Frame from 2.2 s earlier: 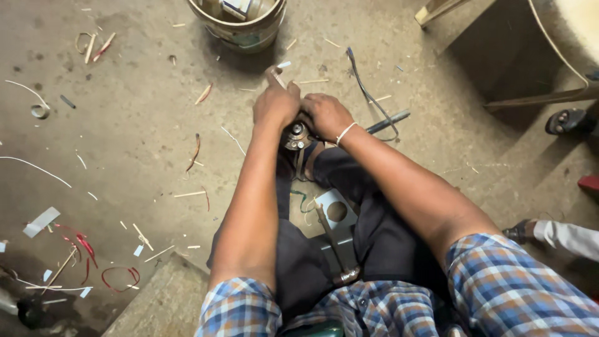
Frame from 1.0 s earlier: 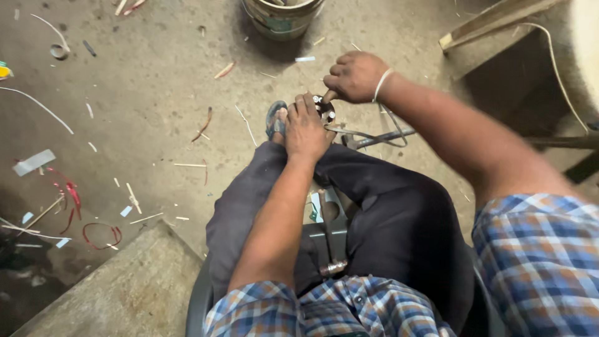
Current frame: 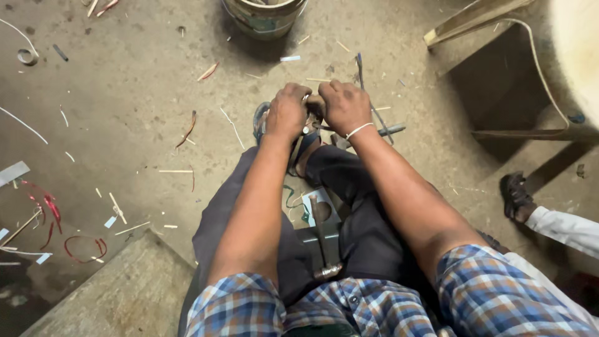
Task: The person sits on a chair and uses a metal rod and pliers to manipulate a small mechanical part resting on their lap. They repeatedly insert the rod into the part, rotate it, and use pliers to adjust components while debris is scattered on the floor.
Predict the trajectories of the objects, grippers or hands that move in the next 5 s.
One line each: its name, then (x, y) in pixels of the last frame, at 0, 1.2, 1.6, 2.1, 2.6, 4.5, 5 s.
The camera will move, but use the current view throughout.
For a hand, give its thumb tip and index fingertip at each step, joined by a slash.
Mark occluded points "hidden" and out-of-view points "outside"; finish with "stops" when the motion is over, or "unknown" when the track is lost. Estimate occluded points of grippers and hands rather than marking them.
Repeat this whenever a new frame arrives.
cylindrical metal pump motor with bolted end: (310, 114) (307, 125) (310, 124) (308, 122) (280, 113) stops
left hand: (302, 102)/(308, 92) (303, 110)/(308, 99) (308, 98)/(309, 99) (304, 108)/(306, 102) (284, 75)/(291, 58) unknown
right hand: (314, 98)/(325, 94) (305, 103)/(318, 95) (305, 95)/(319, 99) (356, 58)/(348, 69) (299, 80)/(302, 69) (300, 145)/(299, 139) (277, 144)/(276, 137)

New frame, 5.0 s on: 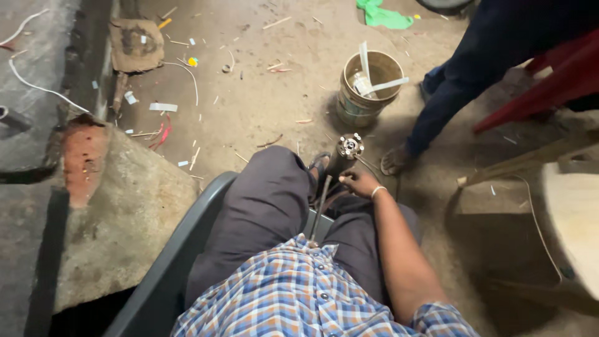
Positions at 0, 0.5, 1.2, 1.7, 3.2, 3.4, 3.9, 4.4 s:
red-handled pliers: (50, 261) (103, 205) (410, 196) (396, 187) (384, 195) stops
right hand: (341, 179)/(341, 177) (306, 200)/(301, 161) (408, 179)/(408, 183) (395, 174)/(401, 173) (383, 173)/(392, 177) (384, 171)/(392, 176) (385, 171)/(391, 173) (377, 169)/(393, 176)

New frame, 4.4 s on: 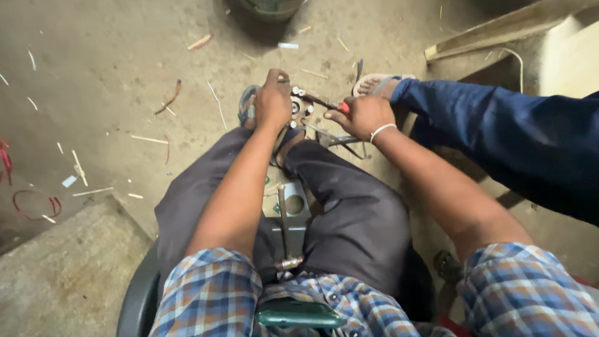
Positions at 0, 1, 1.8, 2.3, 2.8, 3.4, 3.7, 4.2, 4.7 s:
cylindrical metal pump motor with bolted end: (297, 107) (294, 92) stops
red-handled pliers: (335, 106) (355, 107) (356, 106) (370, 85) (297, 121) outside outside hidden hidden
left hand: (286, 85)/(284, 76) (343, 109)/(348, 105) (347, 103)/(354, 96) (342, 84)/(352, 65) (311, 141)/(298, 119) outside outside outside (358, 82)/(374, 69)
right hand: (327, 116)/(349, 113) (394, 65)/(395, 61) (367, 75)/(377, 70) (393, 88)/(395, 98) (359, 110)/(294, 102) (334, 59)/(311, 85) (316, 77)/(304, 95) (311, 81)/(297, 96) (349, 83)/(327, 72)

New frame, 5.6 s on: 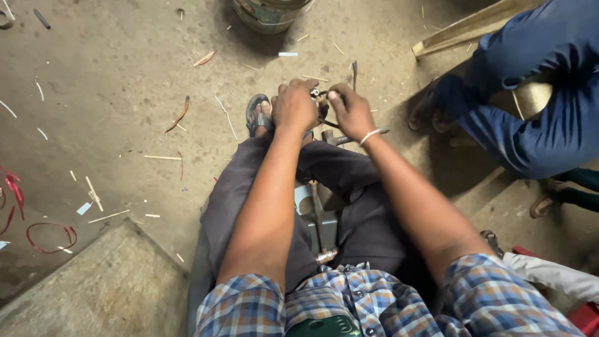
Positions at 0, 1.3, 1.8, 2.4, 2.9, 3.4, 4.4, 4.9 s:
cylindrical metal pump motor with bolted end: (314, 105) (301, 117) (312, 116) (324, 112) (324, 107) (325, 111) (325, 108) (322, 115)
small thin metal wrench: (324, 93) hidden hidden hidden hidden (345, 101) hidden hidden
left hand: (315, 100)/(316, 81) (310, 89)/(312, 82) (308, 98)/(314, 90) (322, 102)/(323, 90) (319, 98)/(320, 90) (320, 100)/(319, 91) (325, 109)/(309, 100) (307, 80)/(309, 81)
right hand: (331, 94)/(331, 92) (308, 94)/(316, 91) (333, 97)/(316, 91) (335, 99)/(343, 92) (331, 95)/(341, 90) (337, 99)/(343, 96) (332, 91)/(329, 83) (325, 103)/(323, 89)

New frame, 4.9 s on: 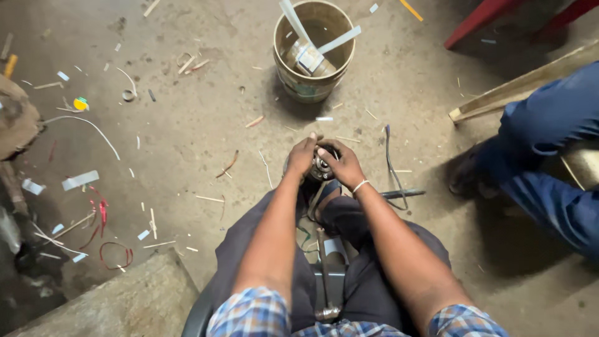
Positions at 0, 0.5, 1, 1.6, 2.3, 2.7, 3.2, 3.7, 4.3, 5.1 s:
cylindrical metal pump motor with bolted end: (322, 163) (320, 152) (318, 155) (317, 156) (330, 160) (326, 163) (326, 163) (334, 167) stops
hammer with metal pipe handle: (324, 273) (324, 273) (324, 273) (324, 273) (324, 273) (324, 273) (337, 274) (258, 152) (297, 145) (303, 142)
left hand: (312, 135)/(317, 137) (310, 140)/(324, 141) (305, 142)/(325, 142) (304, 145)/(323, 146) (308, 149)/(317, 147) (297, 165)/(294, 169) (322, 201)/(303, 186) (289, 149)/(286, 145) (321, 147)/(326, 128) (261, 111)/(261, 107)
right hand: (321, 152)/(320, 141) (323, 142)/(332, 132) (322, 178)/(313, 162) (320, 173)/(317, 161) (343, 114)/(344, 103) (347, 159)/(353, 141) (341, 148)/(344, 142) (343, 151)/(342, 144) (338, 148)/(337, 145) (323, 174)/(353, 151)

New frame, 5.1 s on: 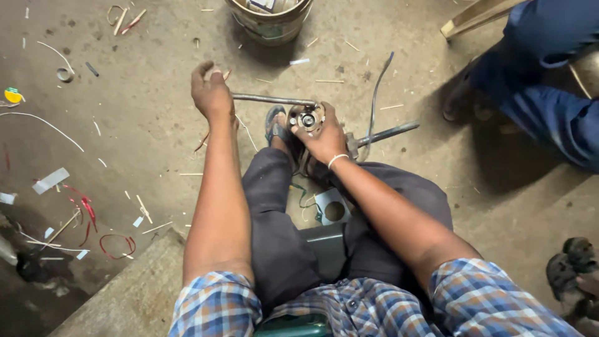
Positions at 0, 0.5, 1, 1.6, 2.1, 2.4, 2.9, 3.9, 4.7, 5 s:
cylindrical metal pump motor with bolted end: (307, 120) (308, 118) (314, 123) (313, 131) (301, 114) (302, 116) (303, 118) (301, 111) (301, 109) (311, 121)
hammer with metal pipe handle: (262, 98) (269, 84) (318, 76) (325, 80) (327, 80) (337, 86) (351, 97) (360, 120) (365, 109) (369, 112)
left hand: (213, 70)/(213, 65) (230, 49)/(227, 39) (317, 32)/(298, 2) (333, 91)/(317, 53) (323, 129)/(313, 95) (322, 130)/(313, 94) (321, 133)/(312, 94) (321, 126)/(299, 98) (330, 115)/(329, 112) (336, 126)/(331, 109)
right hand: (294, 130)/(324, 100) (295, 127)/(326, 102) (298, 143)/(334, 123) (324, 59)/(326, 48) (330, 65)/(340, 65) (344, 69)/(351, 69) (349, 106)/(362, 91) (351, 122)/(368, 123) (363, 102)/(365, 106) (397, 83)/(388, 96)

